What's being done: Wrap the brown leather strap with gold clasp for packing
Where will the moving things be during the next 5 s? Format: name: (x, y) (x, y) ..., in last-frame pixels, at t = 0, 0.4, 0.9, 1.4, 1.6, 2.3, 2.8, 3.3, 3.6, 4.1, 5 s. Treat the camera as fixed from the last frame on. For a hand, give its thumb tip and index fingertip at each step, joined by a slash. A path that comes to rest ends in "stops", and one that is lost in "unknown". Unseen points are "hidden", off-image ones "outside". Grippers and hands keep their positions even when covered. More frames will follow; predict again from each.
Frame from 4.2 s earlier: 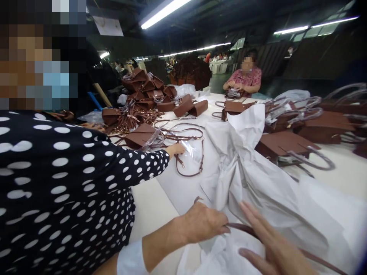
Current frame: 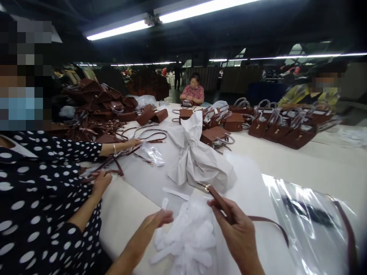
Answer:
brown leather strap with gold clasp: (252, 218) (271, 228) (275, 227) (276, 227) (274, 227) (259, 247) (252, 245) (291, 235) (243, 236) (288, 235) (246, 245)
long clear plastic sleeve: hidden (208, 199) (218, 229) (217, 232) (210, 234) (212, 241) (222, 247) (222, 243) (209, 235) (214, 241) (206, 243)
right hand: (214, 209)/(214, 200) (244, 230)/(234, 230) (234, 216)/(231, 224) (252, 218)/(240, 220) (270, 232)/(253, 223) (257, 253)/(242, 253) (250, 248)/(241, 251) (237, 250)/(240, 253) (253, 237)/(257, 248) (238, 244)/(243, 253) (254, 252)/(250, 256)

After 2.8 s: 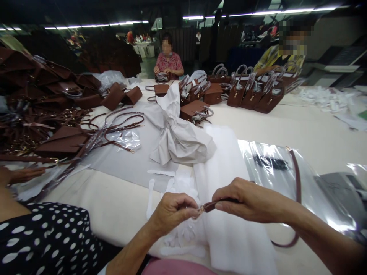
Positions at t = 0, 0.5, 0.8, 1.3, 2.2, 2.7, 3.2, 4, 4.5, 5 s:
brown leather strap with gold clasp: (221, 203) (252, 186) (215, 197) (251, 187) (218, 203) (255, 186) (225, 200) (214, 215) (244, 211) (195, 218)
long clear plastic sleeve: (196, 212) (196, 208) (185, 204) (190, 208) (185, 210) (192, 211) (191, 212) (186, 223) (190, 222) (184, 219)
left hand: (198, 213)/(198, 212) (199, 203)/(198, 210) (186, 195)/(185, 202) (192, 202)/(190, 209) (193, 218)/(191, 203) (201, 217)/(191, 216) (206, 219)/(194, 218) (195, 231)/(190, 222) (204, 235)/(191, 228) (194, 230)/(186, 226)
right hand: (218, 207)/(211, 211) (208, 211)/(212, 211) (223, 196)/(227, 203) (210, 206)/(215, 211) (223, 208)/(221, 211) (216, 209)/(215, 213) (220, 214)/(222, 208) (216, 223)/(216, 221) (206, 230)/(195, 226) (193, 223)/(195, 226)

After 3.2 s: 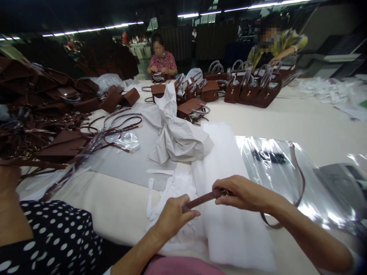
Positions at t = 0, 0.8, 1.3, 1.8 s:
brown leather strap with gold clasp: (218, 194) (208, 210) (235, 204) (190, 213)
long clear plastic sleeve: (186, 208) (182, 219) (185, 218) (180, 215)
left hand: (200, 214)/(189, 214) (191, 226)/(186, 218) (198, 229)/(186, 223) (189, 225)/(181, 222)
right hand: (212, 208)/(214, 202) (210, 217)/(209, 215) (199, 224)/(189, 221) (187, 218)/(189, 220)

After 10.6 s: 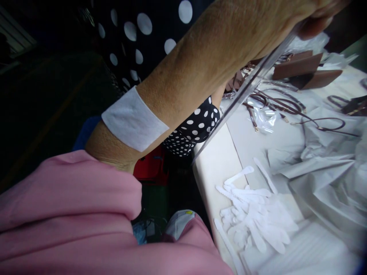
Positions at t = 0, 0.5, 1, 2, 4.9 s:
long clear plastic sleeve: hidden hidden (365, 121) outside hidden

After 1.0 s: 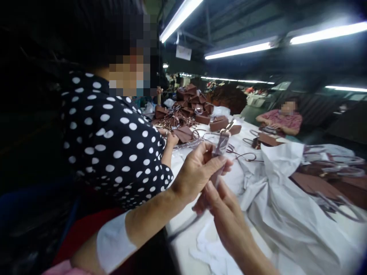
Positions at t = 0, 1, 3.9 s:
brown leather strap with gold clasp: (213, 180) (273, 240) (310, 173)
long clear plastic sleeve: (208, 195) (273, 240) (310, 173)
left hand: (227, 155)/(223, 153) (263, 184)/(252, 182) (313, 147)/(329, 179)
right hand: (216, 181)/(206, 184) (274, 268)/(259, 273) (244, 118)/(205, 126)

